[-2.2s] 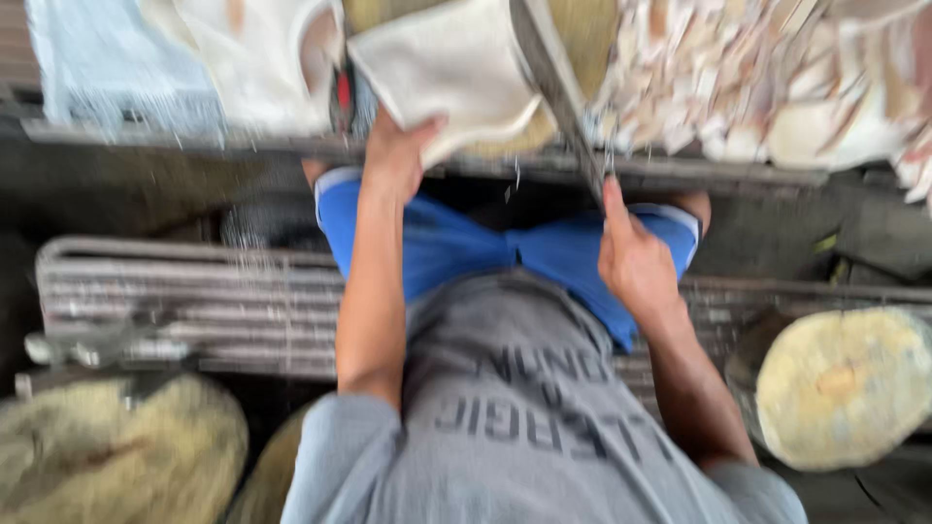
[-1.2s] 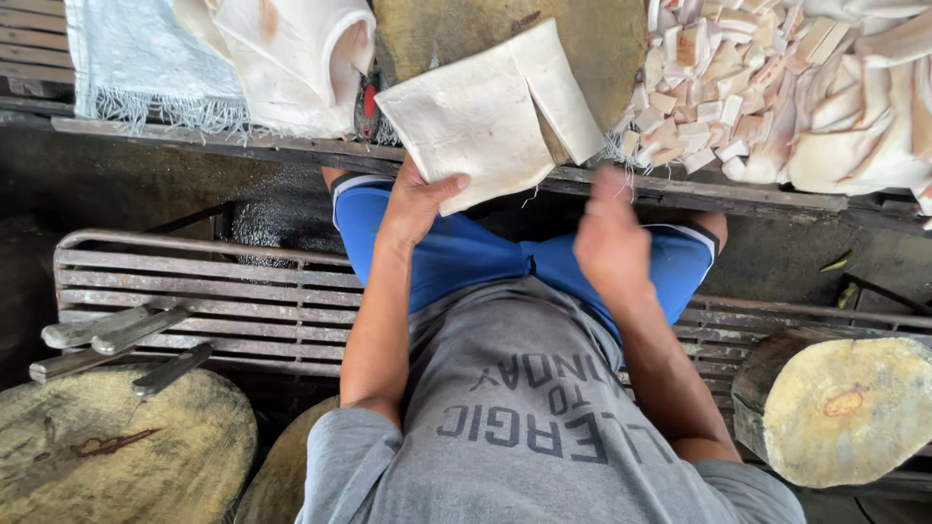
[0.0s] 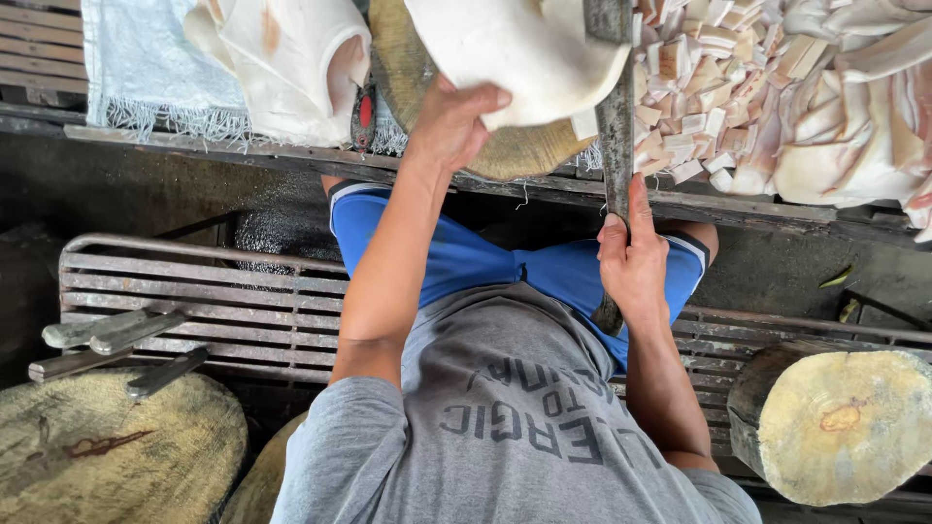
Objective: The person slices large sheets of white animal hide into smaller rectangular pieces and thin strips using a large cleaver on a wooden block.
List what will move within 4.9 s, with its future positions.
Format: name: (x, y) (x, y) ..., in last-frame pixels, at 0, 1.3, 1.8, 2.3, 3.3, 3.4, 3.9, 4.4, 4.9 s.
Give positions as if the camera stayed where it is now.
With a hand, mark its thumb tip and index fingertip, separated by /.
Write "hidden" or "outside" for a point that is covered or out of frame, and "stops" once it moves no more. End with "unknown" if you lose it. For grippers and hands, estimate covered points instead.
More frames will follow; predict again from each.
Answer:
large cleaver: (613, 124) (569, 112) (566, 106) (808, 149) (576, 108) (570, 110) (626, 100) (516, 105) (639, 111)
white hide sheet: (517, 61) (516, 84) (508, 107) (496, 120) (482, 103) (482, 107) (481, 107) (489, 119) (489, 112)
left hand: (505, 97)/(502, 54) (509, 123)/(499, 85) (489, 172)/(479, 131) (491, 181)/(479, 139) (440, 117)/(422, 108) (443, 126)/(425, 119) (441, 133)/(433, 127) (466, 128)/(452, 103) (457, 123)/(450, 108)
right hand: (614, 220)/(642, 174) (612, 235)/(620, 185) (586, 239)/(604, 192) (686, 245)/(770, 233) (594, 213)/(611, 165) (589, 224)/(610, 175) (622, 211)/(663, 168) (563, 222)/(568, 170) (646, 206)/(687, 156)

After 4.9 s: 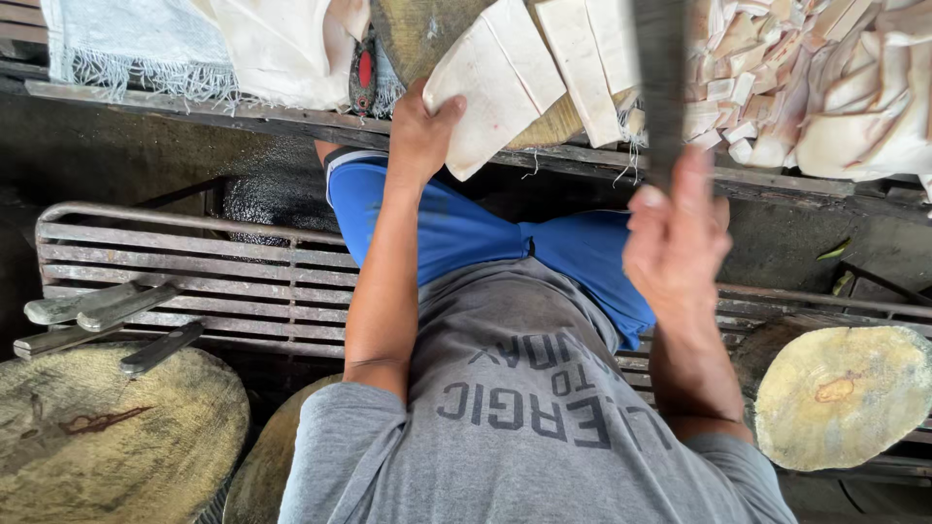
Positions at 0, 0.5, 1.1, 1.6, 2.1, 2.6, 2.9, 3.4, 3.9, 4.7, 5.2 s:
large cleaver: (661, 87) (528, 90) (840, 204) (573, 84) (514, 83) (524, 83) (530, 83) (589, 78) (524, 97) (580, 74) (502, 79)
white hide sheet: (492, 87) (486, 116) (490, 91) (476, 91) (478, 93) (492, 83) (495, 105) (474, 107) (474, 123) (465, 76) (472, 72)
left hand: (459, 99)/(451, 83) (463, 102)/(463, 80) (460, 103)/(455, 77) (459, 92)/(453, 70) (451, 94)/(437, 94) (455, 94)/(446, 93) (484, 100)/(477, 78) (462, 99)/(456, 88) (460, 109)/(454, 94) (447, 78)/(444, 64) (450, 78)/(416, 53)
right hand: (663, 190)/(712, 137) (578, 209)/(584, 160) (731, 214)/(835, 189) (594, 197)/(608, 147) (560, 202)/(563, 150) (569, 194)/(577, 141) (560, 193)/(569, 141) (604, 173)/(632, 120) (578, 214)/(586, 169) (607, 194)/(622, 143) (558, 198)/(562, 150)

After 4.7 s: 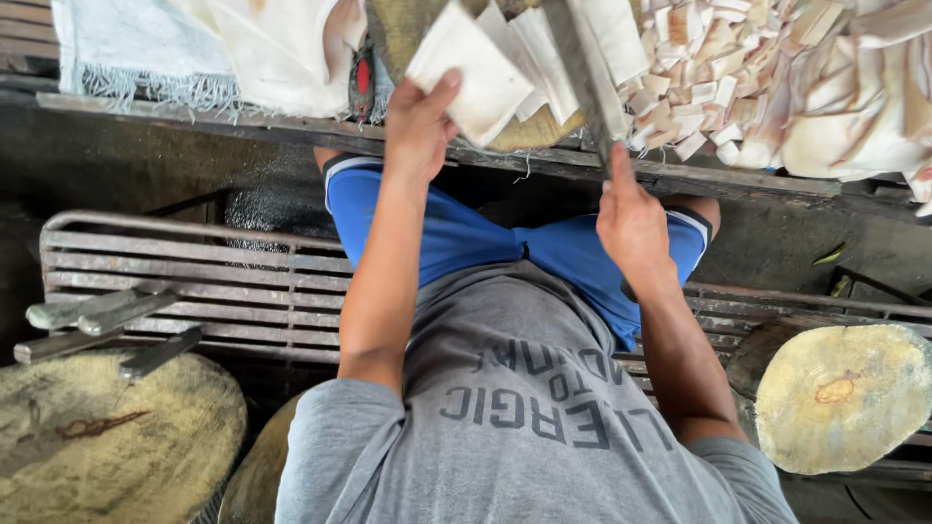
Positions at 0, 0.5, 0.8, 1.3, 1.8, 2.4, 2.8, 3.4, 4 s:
large cleaver: (582, 76) (507, 79) (529, 78) (512, 69) (518, 79) (514, 85) (624, 83) (648, 72) (674, 56)
white hide sheet: (470, 76) (477, 73) (477, 71) (482, 74) (483, 103) (468, 81) hidden hidden hidden
bunch of white hide strips: (561, 55) (561, 55) (561, 55) (561, 55) (561, 55) (561, 55) (605, 35) (626, 30) outside
left hand: (452, 77)/(450, 63) (455, 78)/(422, 53) (449, 73)/(421, 49) (455, 68)/(412, 34) (465, 104)/(467, 81) (455, 102)/(451, 81) (521, 79)/(540, 24) (542, 114)/(582, 67) (553, 54)/outside
right hand: (607, 194)/(622, 144) (559, 197)/(564, 150) (574, 190)/(595, 136) (553, 195)/(557, 142) (550, 161)/(560, 107) (570, 204)/(575, 155) (611, 183)/(644, 129) (619, 174)/(655, 127) (624, 179)/(665, 134)

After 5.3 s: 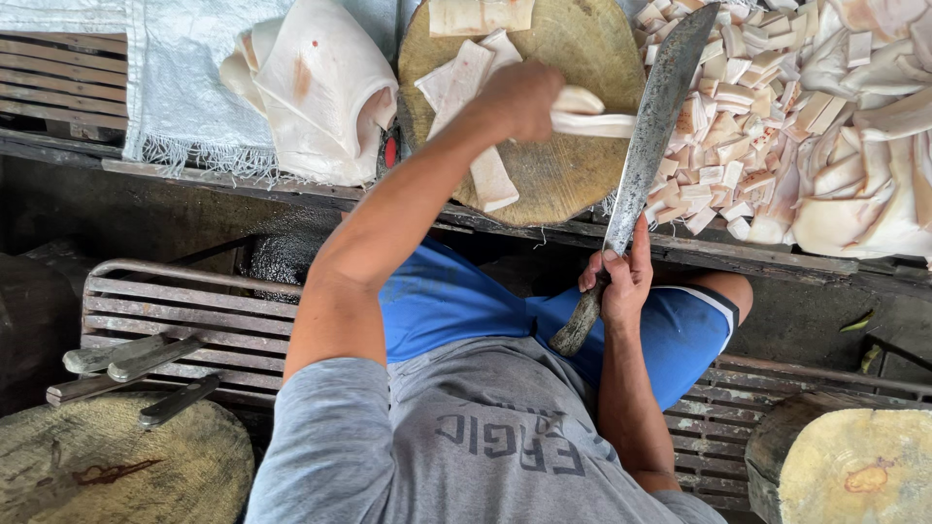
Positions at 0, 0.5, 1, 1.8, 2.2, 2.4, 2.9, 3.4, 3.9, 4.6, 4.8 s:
large cleaver: (651, 138) (633, 135) (634, 137) (623, 157) (620, 160) (769, 206) (713, 196) (650, 181) (606, 174) (680, 203) (526, 169)
short white hide strip: (491, 176) (491, 176) (491, 176) (554, 172) (555, 181) (555, 180) (546, 179) (540, 178) (529, 189) (527, 187) (522, 184)
bunch of white hide strips: (502, 90) (492, 57) (490, 61) (440, 92) stops
left hand: (536, 127)/(542, 107) (499, 109)/(496, 31) (467, 33)/outside (531, 176)/(532, 153) (521, 185)/(522, 172) (520, 184)/(522, 169) (516, 183)/(517, 169) (517, 183)/(517, 167) (520, 185)/(510, 170) (516, 188)/(501, 179) (512, 185)/(497, 177)
right hand: (608, 253)/(644, 209) (600, 255)/(633, 210) (601, 259)/(634, 211) (612, 267)/(643, 220) (630, 275)/(662, 236) (665, 291)/(716, 272) (670, 295)/(718, 267) (642, 292)/(676, 256) (628, 294)/(650, 254) (626, 304)/(666, 278) (583, 293)/(584, 245)

